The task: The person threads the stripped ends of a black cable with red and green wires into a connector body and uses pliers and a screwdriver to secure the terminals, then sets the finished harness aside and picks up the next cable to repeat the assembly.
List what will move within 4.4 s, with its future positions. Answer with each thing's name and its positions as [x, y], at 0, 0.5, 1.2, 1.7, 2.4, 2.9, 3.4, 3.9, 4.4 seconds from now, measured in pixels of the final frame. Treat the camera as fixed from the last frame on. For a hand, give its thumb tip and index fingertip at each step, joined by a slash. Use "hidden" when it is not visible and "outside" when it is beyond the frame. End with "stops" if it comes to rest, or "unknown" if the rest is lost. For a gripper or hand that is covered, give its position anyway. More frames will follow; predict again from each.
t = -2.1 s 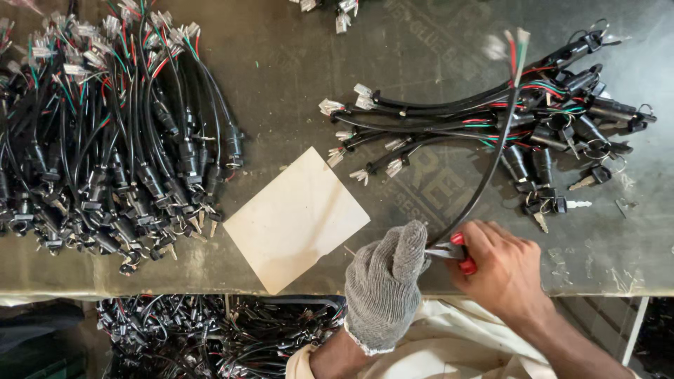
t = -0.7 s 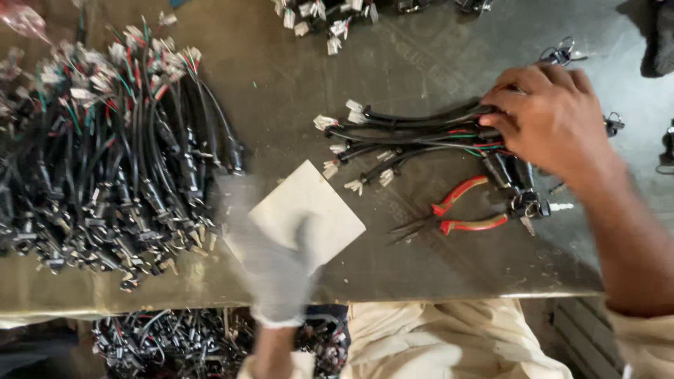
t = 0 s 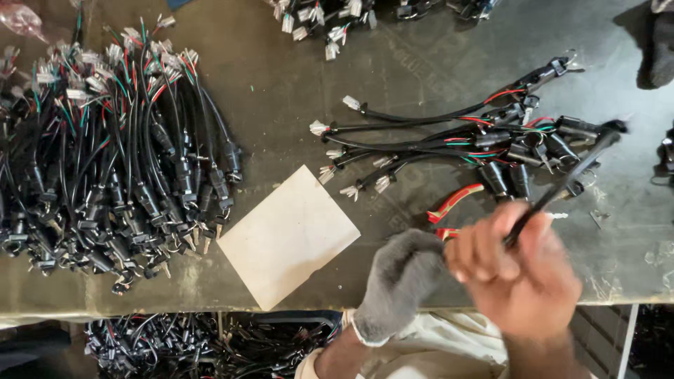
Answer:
black key-switch cable harness: [548, 198] [389, 302] [535, 323] [366, 200] [329, 254] [354, 225] [370, 187] [379, 254] [411, 189]
left hand: [436, 257]/[445, 253] [348, 277]/[367, 275] [502, 336]/[502, 333] [394, 243]/[402, 219] [418, 265]/[400, 251] [405, 255]/[389, 230] [413, 256]/[401, 224] [428, 314]/[434, 291] [410, 255]/[421, 229]
right hand: [527, 245]/[497, 255] [408, 312]/[420, 304] [673, 319]/[654, 329] [420, 268]/[405, 238] [427, 258]/[422, 231] [422, 259]/[422, 233] [429, 257]/[416, 251] [434, 296]/[418, 279] [435, 261]/[435, 236]

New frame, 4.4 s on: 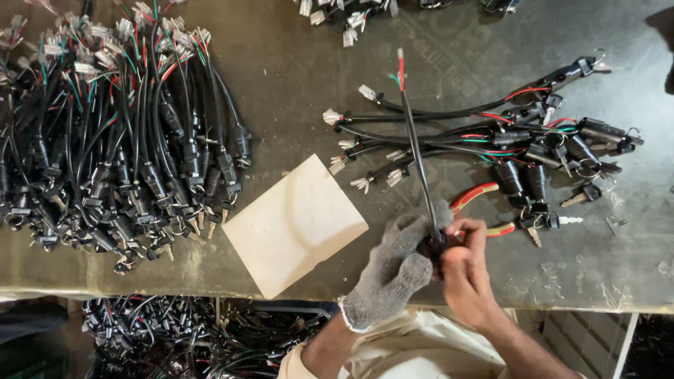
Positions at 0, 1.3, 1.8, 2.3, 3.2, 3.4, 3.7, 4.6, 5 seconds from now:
red and yellow pliers: [463, 214] [452, 261] [452, 263] [448, 270] [442, 272] [442, 272] [445, 279] [458, 227] [458, 227]
black key-switch cable harness: [424, 184] [485, 235] [481, 234] [456, 196] [464, 193] [485, 218] [482, 276] [192, 140] [192, 140]
black key-switch cable harness: [455, 116] [455, 116] [455, 116] [455, 116] [455, 116] [455, 116] [455, 116] [465, 120] [470, 184]
left hand: [421, 252]/[434, 225] [426, 291]/[421, 250] [420, 288]/[422, 248] [433, 296]/[414, 236] [427, 279]/[405, 225] [430, 312]/[424, 243] [419, 326]/[425, 274] [319, 220]/[265, 182] [442, 245]/[430, 207]
right hand: [442, 259]/[443, 234] [441, 265]/[443, 242] [444, 264]/[451, 250] [437, 282]/[437, 247] [430, 281]/[447, 265] [430, 274]/[437, 248] [407, 278]/[436, 266] [495, 125]/[504, 111] [479, 220]/[455, 207]

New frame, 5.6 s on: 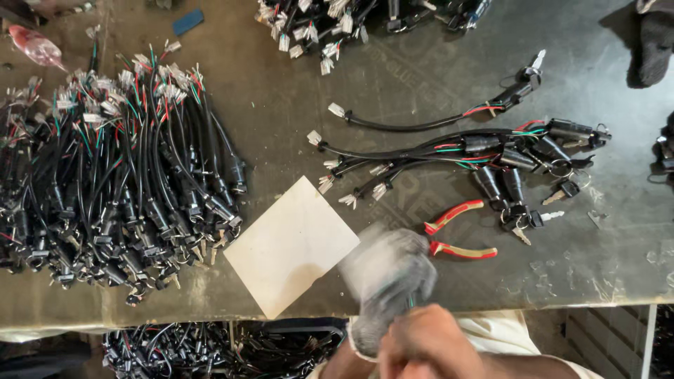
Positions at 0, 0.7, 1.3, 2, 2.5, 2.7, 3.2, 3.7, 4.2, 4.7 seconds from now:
red and yellow pliers: [438, 237] [438, 237] [438, 237] [438, 237] [438, 237] [438, 237] [438, 237] [438, 237] [438, 237] [492, 242]
black key-switch cable harness: [411, 316] [432, 314] [414, 228] [323, 260] [349, 224] [355, 206] [399, 198] [390, 253] [374, 194] [442, 214]
left hand: [424, 278]/[426, 256] [441, 312]/[445, 294] [401, 259]/[414, 254] [417, 281]/[397, 261] [412, 269]/[399, 239] [410, 267]/[398, 239] [422, 287]/[425, 250] [418, 303]/[424, 290] [390, 258]/[392, 233] [394, 282]/[412, 258]
right hand: [432, 351]/[415, 348] [468, 312]/[443, 283] [541, 200]/[530, 202] [426, 272]/[415, 247] [423, 270]/[418, 242] [419, 273]/[418, 245] [427, 274]/[413, 263] [433, 307]/[410, 286] [412, 294]/[426, 234] [470, 260]/[456, 244]

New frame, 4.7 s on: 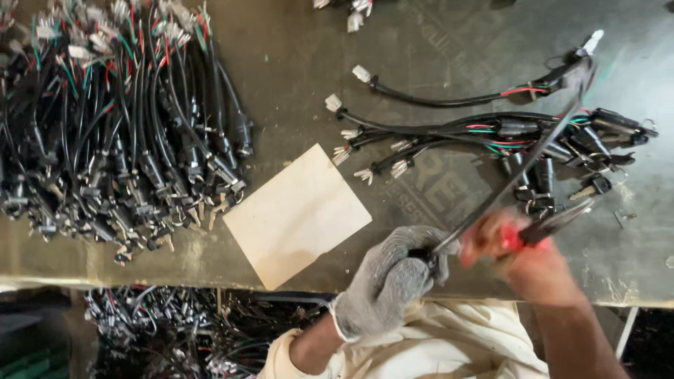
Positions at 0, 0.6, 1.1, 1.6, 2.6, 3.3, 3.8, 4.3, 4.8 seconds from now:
red and yellow pliers: [523, 234] [462, 250] [456, 258] [450, 257] [446, 224] [459, 220] stops
black key-switch cable harness: [495, 200] [493, 229] [494, 194] [484, 188] [315, 150] [211, 115] stops
black key-switch cable harness: [476, 101] [476, 101] [476, 101] [476, 101] [476, 101] [504, 120] [426, 292] [430, 274] [537, 325]
left hand: [421, 267]/[439, 243] [435, 292]/[425, 225] [434, 277]/[421, 224] [420, 253]/[417, 218] [324, 212]/[300, 177] [455, 247]/[437, 201] [427, 241]/[444, 240] [365, 269]/[399, 280] [527, 341]/[515, 303]
right hand: [492, 249]/[476, 231] [434, 250]/[456, 239] [445, 262]/[453, 238] [437, 268]/[454, 244] [426, 235]/[453, 197] [511, 167]/[504, 163] [471, 336]/[450, 333] [420, 291]/[433, 286] outside/[635, 370]

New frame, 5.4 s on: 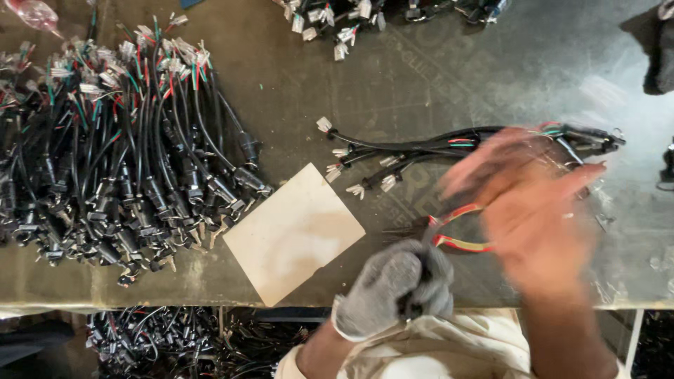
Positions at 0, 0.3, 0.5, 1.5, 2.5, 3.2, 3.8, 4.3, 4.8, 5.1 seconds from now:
red and yellow pliers: [442, 230] [442, 230] [442, 230] [442, 230] [442, 230] [435, 230] [448, 248] [444, 246] [447, 263] [446, 264]
black key-switch cable harness: [448, 216] [339, 220] [351, 244] [335, 255] [366, 272] [378, 159] [472, 215] [457, 208] [459, 188] [474, 189]
left hand: [407, 278]/[434, 274] [405, 247]/[400, 227] [412, 254]/[406, 232] [428, 263]/[407, 239] [431, 306]/[441, 283] [387, 244]/[392, 227] [421, 277]/[423, 240] [427, 297]/[416, 232] [425, 273]/[409, 233] [416, 262]/[410, 226]
right hand: [493, 244]/[489, 232] [432, 272]/[430, 244] [436, 268]/[436, 231] [433, 256]/[427, 230] [434, 293]/[414, 272] [427, 265]/[439, 212] [442, 260]/[442, 238] [429, 254]/[439, 233] [442, 270]/[453, 252] [440, 274]/[451, 254]

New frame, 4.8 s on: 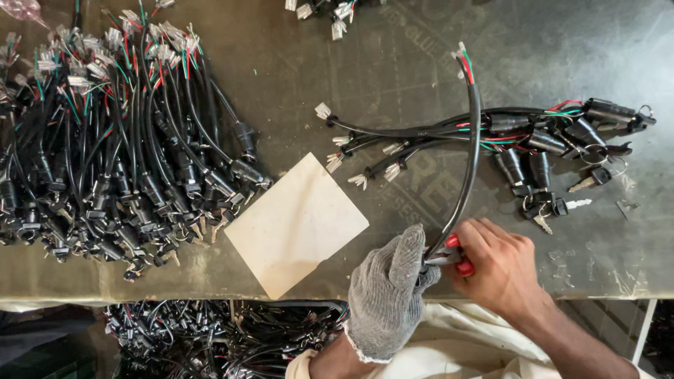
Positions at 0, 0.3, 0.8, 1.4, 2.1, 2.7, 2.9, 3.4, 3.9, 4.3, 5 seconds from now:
red and yellow pliers: [455, 256] [454, 257] [442, 256] [442, 246] [457, 219] stops
black key-switch cable harness: [469, 179] [484, 180] [491, 263] [479, 189] [264, 122] stops
black key-switch cable harness: [427, 131] [427, 131] [427, 131] [427, 131] [488, 77] [565, 194] [457, 308] [419, 292] [436, 296] [449, 354] [551, 274]
left hand: [431, 269]/[414, 231] [422, 257]/[415, 222] [442, 323]/[445, 256] [421, 257]/[401, 206] [405, 229]/[386, 186] [467, 278]/[463, 256] [469, 279]/[464, 254] [391, 255]/[408, 248] [414, 297]/[425, 282] [440, 354]/[443, 333] [462, 308]/[459, 294]
right hand: [449, 262]/[461, 244] [447, 266]/[459, 246] [420, 268]/[439, 250] [438, 248]/[446, 229] [510, 100]/[518, 100] [512, 229]/[507, 227] [492, 303]/[490, 275] [417, 306]/[433, 309] [423, 306]/[405, 281] [485, 369]/[445, 286] outside/[660, 202]

